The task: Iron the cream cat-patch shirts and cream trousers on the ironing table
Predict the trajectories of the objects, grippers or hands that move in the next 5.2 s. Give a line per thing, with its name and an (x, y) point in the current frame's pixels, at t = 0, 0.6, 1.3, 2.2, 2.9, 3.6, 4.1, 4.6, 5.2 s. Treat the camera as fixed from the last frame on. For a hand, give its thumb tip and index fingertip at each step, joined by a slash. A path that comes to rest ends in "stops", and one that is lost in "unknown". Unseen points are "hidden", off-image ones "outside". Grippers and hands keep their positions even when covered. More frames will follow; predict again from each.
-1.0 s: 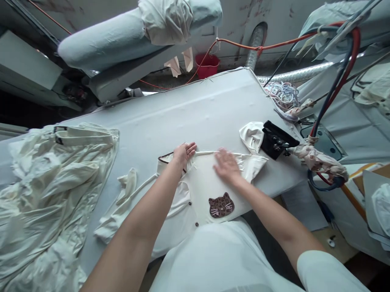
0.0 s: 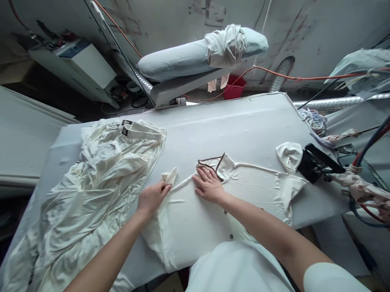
black steam iron: (317, 165) (317, 165) (317, 165) (317, 165) (317, 165) (282, 177) (263, 173) (238, 170) (214, 166)
left hand: (169, 188)/(165, 193) (189, 194)/(188, 191) (211, 186)/(212, 182) (197, 169)/(196, 172) (234, 158)/(233, 164) (237, 160)/(234, 160) (227, 161)/(228, 158) (215, 155)/(215, 155) (193, 167)/(199, 163)
right hand: (197, 189)/(194, 176) (251, 175)/(246, 172) (230, 184)/(220, 175) (208, 175)/(207, 182) (275, 166)/(276, 168) (276, 175)/(279, 175) (248, 164)/(253, 171) (230, 161)/(235, 165) (203, 177)/(210, 174)

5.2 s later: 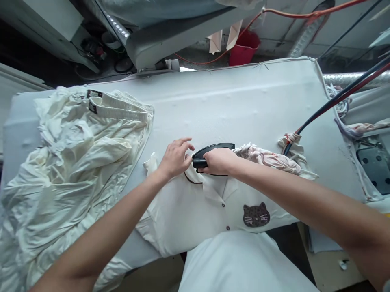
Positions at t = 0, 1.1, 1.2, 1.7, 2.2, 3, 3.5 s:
cream cat-patch shirt: (218, 208) (219, 211) (220, 209) (215, 211) (219, 206) (221, 201) (232, 210)
black steam iron: (213, 157) (198, 173) (190, 175) (191, 186) (231, 149) (336, 181) (341, 168)
left hand: (188, 157)/(194, 152) (143, 200)/(130, 212) (144, 200)/(133, 210) (167, 164)/(169, 164) (188, 157)/(187, 158) (211, 261)/(207, 263) (196, 285)/(202, 272)
right hand: (199, 170)/(207, 166) (181, 176)/(193, 175) (173, 187)/(186, 182) (173, 216)/(190, 200) (215, 145)/(228, 148) (338, 170)/(343, 177) (269, 256)/(264, 250)

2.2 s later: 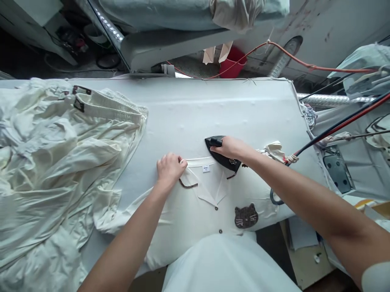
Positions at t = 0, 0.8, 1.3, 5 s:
cream cat-patch shirt: (212, 209) (214, 205) (225, 213) hidden
black steam iron: (224, 153) (309, 181) (310, 169) (310, 169)
left hand: (182, 161)/(181, 161) (206, 266)/(200, 270) outside/(194, 282) (254, 206)/(246, 199)
right hand: (211, 150)/(222, 152) (311, 172)/(316, 178) (259, 254)/(254, 250) (294, 195)/(282, 192)

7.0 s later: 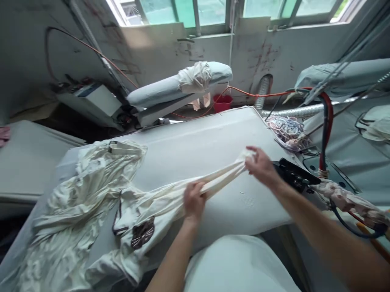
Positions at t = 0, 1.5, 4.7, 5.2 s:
cream cat-patch shirt: (146, 219) (143, 249) (195, 166) (191, 176)
left hand: (199, 193)/(202, 188) (156, 270)/(152, 268) unknown
right hand: (244, 157)/(245, 147) (247, 186)/(248, 184) (293, 81)/(290, 79) (238, 185)/(239, 188)

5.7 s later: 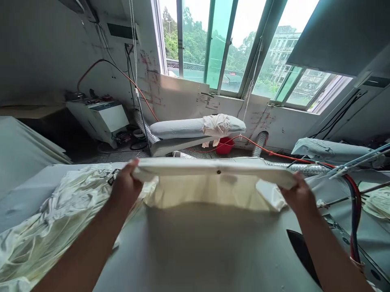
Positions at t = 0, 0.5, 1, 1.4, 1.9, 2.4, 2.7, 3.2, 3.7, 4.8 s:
black steam iron: (302, 251) (302, 251) (302, 251) (302, 251) (336, 256) outside outside outside outside outside
cream cat-patch shirt: (213, 182) (216, 213) (213, 224) (211, 230) (210, 225) (215, 231) (216, 237) (210, 233) (201, 241) (204, 231)
left hand: (144, 167)/(142, 172) (139, 228)/(132, 233) unknown

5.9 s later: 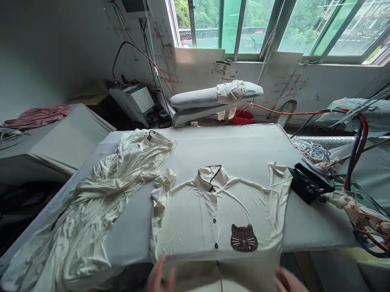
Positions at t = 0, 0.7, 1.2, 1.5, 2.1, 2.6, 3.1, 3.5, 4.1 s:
cream cat-patch shirt: hidden (209, 214) (214, 210) (213, 213) (210, 222) (208, 220) (208, 211) (207, 209) (221, 213)

